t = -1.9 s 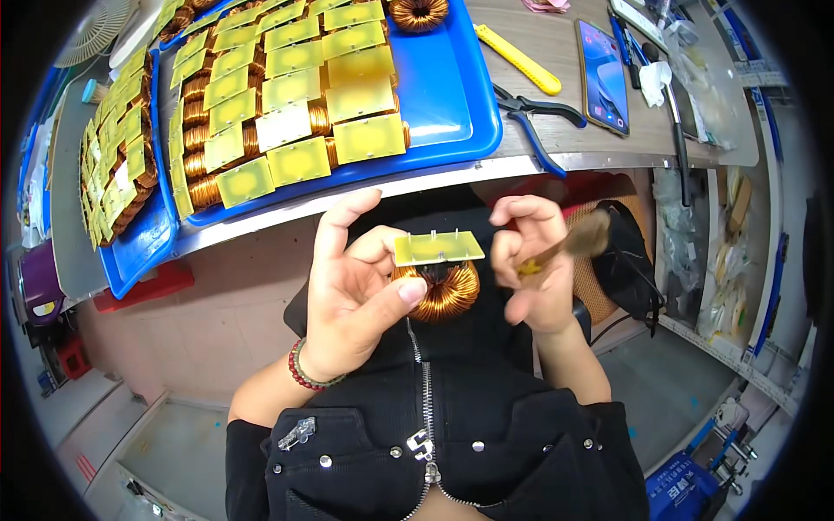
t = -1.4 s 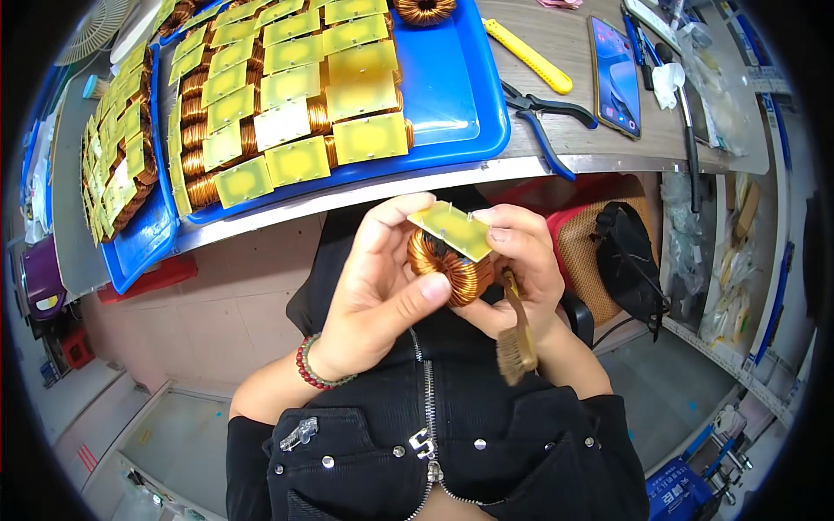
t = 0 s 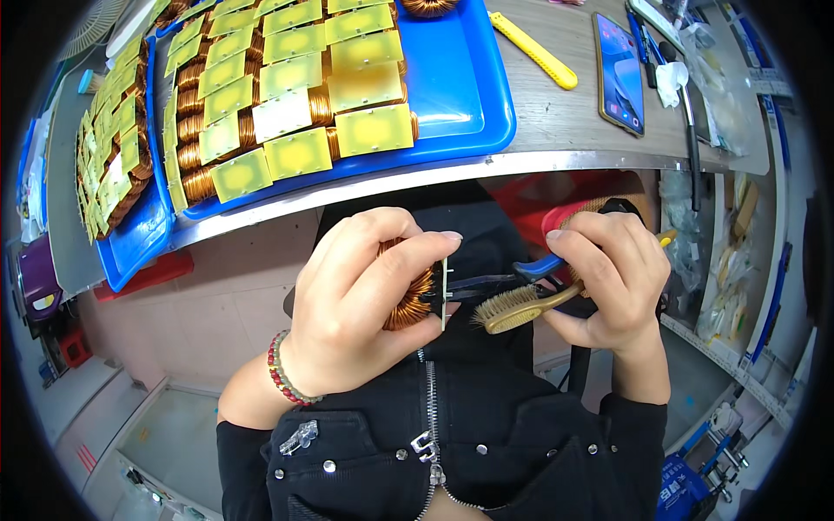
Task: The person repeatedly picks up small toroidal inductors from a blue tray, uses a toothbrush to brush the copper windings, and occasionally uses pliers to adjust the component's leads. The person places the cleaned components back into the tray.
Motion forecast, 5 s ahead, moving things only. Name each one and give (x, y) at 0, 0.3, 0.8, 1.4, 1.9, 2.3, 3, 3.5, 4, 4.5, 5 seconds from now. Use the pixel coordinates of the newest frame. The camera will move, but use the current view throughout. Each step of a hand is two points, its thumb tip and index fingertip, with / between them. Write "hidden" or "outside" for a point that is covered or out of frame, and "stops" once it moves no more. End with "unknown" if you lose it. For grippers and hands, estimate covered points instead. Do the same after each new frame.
copper toroidal inductor with yellow base: (414, 289) (412, 292) (419, 296) (396, 264) (381, 268) (380, 260) (403, 272) (398, 263) (410, 269) (413, 278) (420, 277)
toothbrush-style brush with yellow handle: (563, 296) (564, 297) (571, 307) (588, 215) (573, 106) (517, 289) (484, 270) (572, 197) (542, 237) (518, 239) (592, 214)
pliers with blue and black handles: (524, 276) (520, 279) (526, 287) (583, 190) (545, 93) (537, 100) stops
left hand: (430, 303)/(446, 241) (424, 310)/(442, 247) (432, 307)/(452, 247) (387, 301)/(435, 224) (301, 209)/(434, 203) (320, 237)/(394, 185) (345, 238)/(419, 203) (369, 283)/(404, 189) (429, 278)/(354, 197) (436, 300)/(351, 193) (452, 290)/(339, 232)
right hand: (551, 287)/(559, 239) (549, 286)/(558, 243) (555, 278)/(560, 247) (577, 219)/(593, 168) (535, 107)/(580, 76) (516, 282)/(539, 261) (487, 260)/(493, 270) (594, 219)/(604, 217) (552, 247)/(560, 246) (535, 252)/(545, 254) (533, 241)/(532, 178)

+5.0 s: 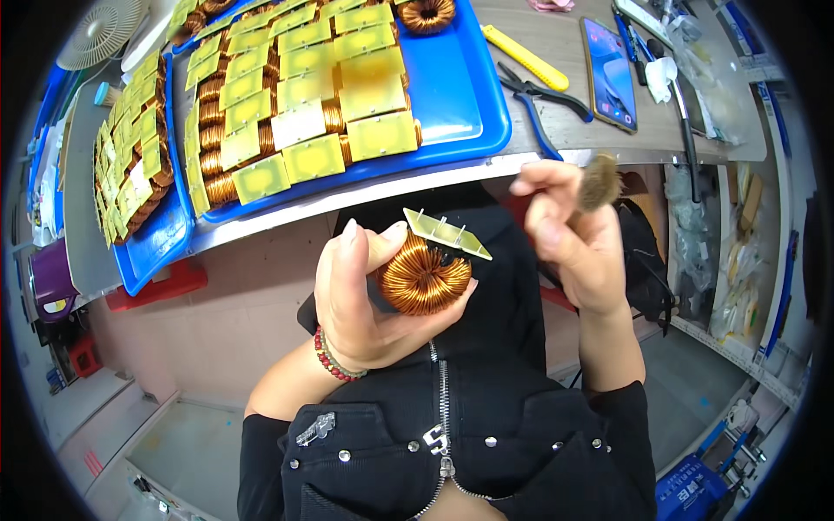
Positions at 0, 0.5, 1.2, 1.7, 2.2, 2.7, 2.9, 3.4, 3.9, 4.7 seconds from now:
copper toroidal inductor with yellow base: (429, 267) (433, 199) (444, 25) (437, 33) stops
copper toroidal inductor with yellow base: (155, 162) (155, 162) (155, 162) (161, 175) (164, 249) (412, 304) (420, 309) (444, 297) (423, 258) (420, 251)
toothbrush-style brush with yellow handle: (586, 202) (499, 153) (467, 27) (493, 37) (549, 98) (470, 306) (530, 259) (505, 331) (460, 307) (492, 291)
left hand: (459, 282)/(355, 215) (467, 222)/(396, 141) (181, 197)/(151, 157) (174, 194)/(158, 157) (205, 272)/(121, 215) (435, 339)/(367, 198) (432, 364)/(388, 201) (416, 286)/(430, 206) (392, 265)/(420, 196) (362, 232)/(422, 192)
right hand: (532, 231)/(529, 173) (446, 212)/(419, 146) (458, 42)/outside (484, 52)/outside (560, 115)/(579, 86) (483, 297)/(506, 292) (504, 284)/(534, 231) (437, 337)/(460, 263) (434, 300)/(471, 229) (494, 277)/(500, 274)

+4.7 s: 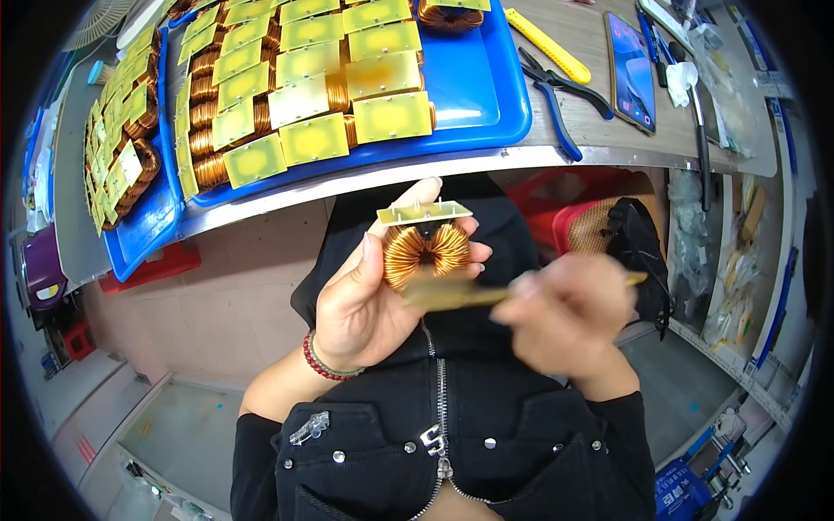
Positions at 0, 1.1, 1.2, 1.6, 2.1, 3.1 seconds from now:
copper toroidal inductor with yellow base: (426, 247) (418, 238) (419, 234) (412, 244) (435, 251) (445, 226)
toothbrush-style brush with yellow handle: (502, 294) (580, 222) (498, 305) (528, 233) (522, 229) (546, 229)
left hand: (363, 226)/(429, 181) (457, 296)/(347, 148) (466, 276)/(323, 176) (449, 266)/(330, 196) (470, 292)/(373, 161) (376, 198)/(440, 166)
right hand: (503, 279)/(512, 277) (589, 235)/(612, 219) (524, 282)/(533, 277) (529, 262)/(539, 253) (538, 240)/(549, 226) (550, 245)/(553, 235)

